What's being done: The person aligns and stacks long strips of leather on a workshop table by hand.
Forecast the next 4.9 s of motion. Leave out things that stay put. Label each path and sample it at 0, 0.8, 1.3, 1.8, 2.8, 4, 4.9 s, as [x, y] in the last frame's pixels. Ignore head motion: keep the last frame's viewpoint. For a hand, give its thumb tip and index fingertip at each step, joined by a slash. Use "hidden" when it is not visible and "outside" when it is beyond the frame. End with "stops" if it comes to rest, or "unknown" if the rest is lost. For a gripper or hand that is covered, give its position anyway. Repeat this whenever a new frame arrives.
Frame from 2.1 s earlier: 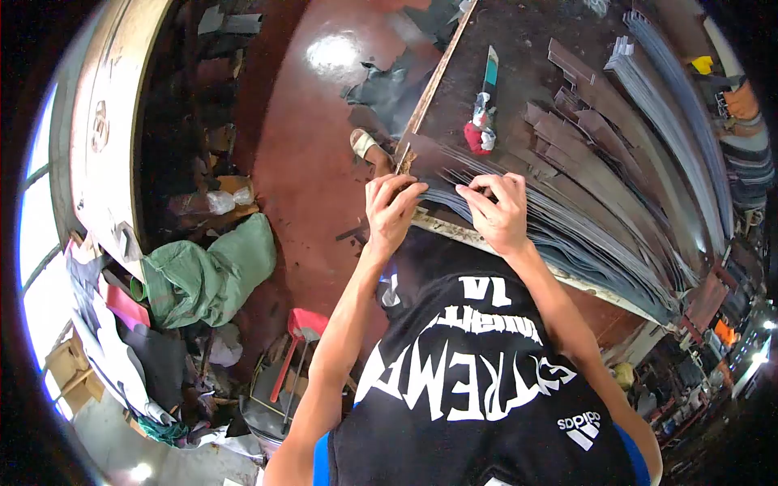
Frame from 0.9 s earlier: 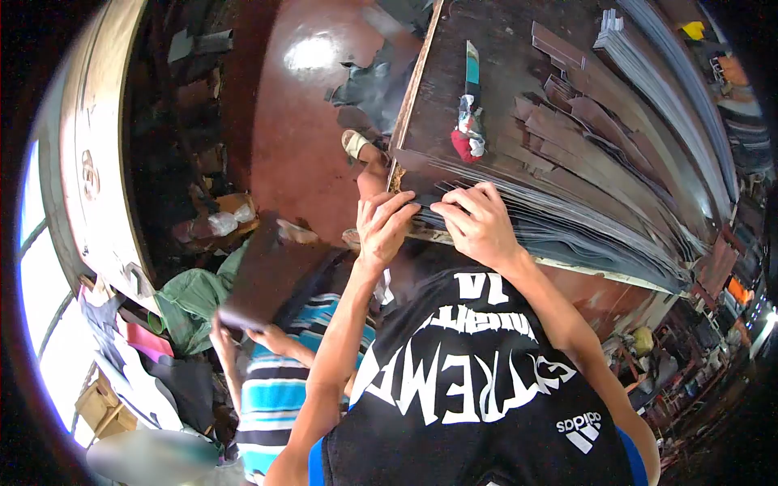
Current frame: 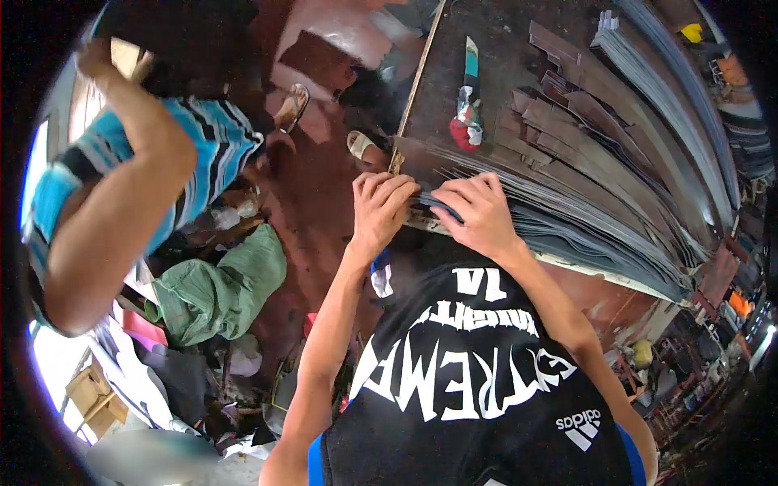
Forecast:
bundle of dark blue-gray leather strips: [545, 234] [544, 237] [540, 229] [539, 228] [550, 239] [536, 236] [567, 245]
single brown leather strip: hidden hidden hidden hidden [545, 205] [563, 196] [579, 189]
right hand: [438, 210]/[438, 195] [452, 191]/[453, 186] [439, 200]/[439, 193] [434, 215]/[431, 191] [479, 191]/[481, 185] [489, 172]/[489, 167] [517, 144]/[524, 127]

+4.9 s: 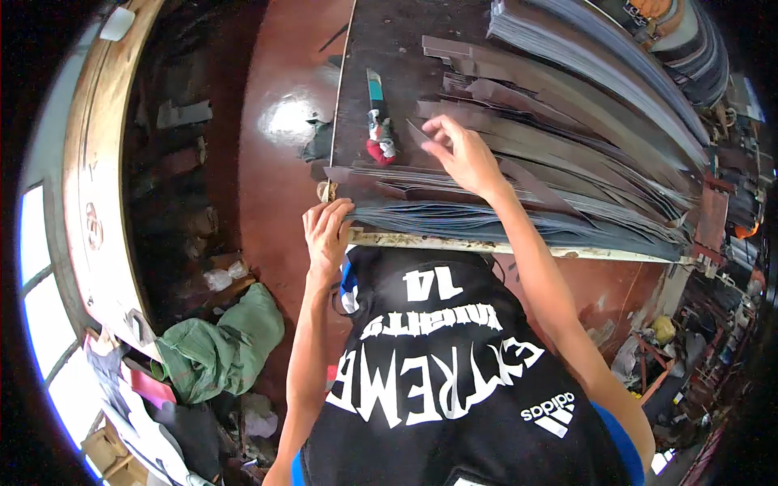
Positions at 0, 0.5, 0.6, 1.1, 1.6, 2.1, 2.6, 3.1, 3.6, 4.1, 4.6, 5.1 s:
bundle of dark blue-gray leather strips: [511, 226] [516, 227] [515, 227] [507, 228] [494, 226] [488, 224] [483, 221] [486, 218] [486, 222] [486, 222] [491, 219] [493, 220]
right hand: [426, 145]/[430, 129] [437, 184]/[440, 175] [420, 209]/[421, 199] [410, 200]/[411, 191] [394, 202]/[399, 196] [375, 213]/[371, 204] [378, 215]/[372, 206] [381, 215]/[375, 207] [379, 215]/[376, 206] [381, 218]/[377, 209] [388, 225]/[374, 202] [393, 226]/[380, 204]

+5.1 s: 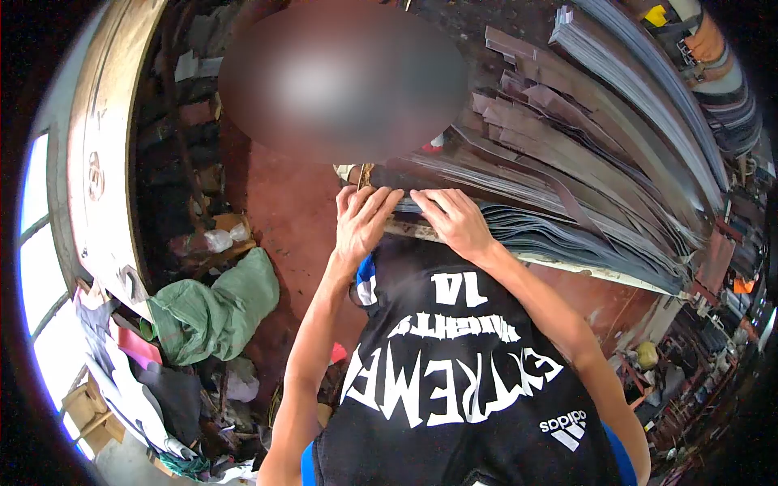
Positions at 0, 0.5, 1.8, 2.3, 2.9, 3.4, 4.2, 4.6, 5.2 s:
right hand: [426, 218]/[418, 194] [481, 199]/[482, 189] [476, 197]/[479, 188] [474, 195]/[475, 186] [471, 194]/[472, 186] [468, 195]/[470, 187] [466, 191]/[471, 182] [462, 188]/[465, 180] [458, 191]/[459, 182]

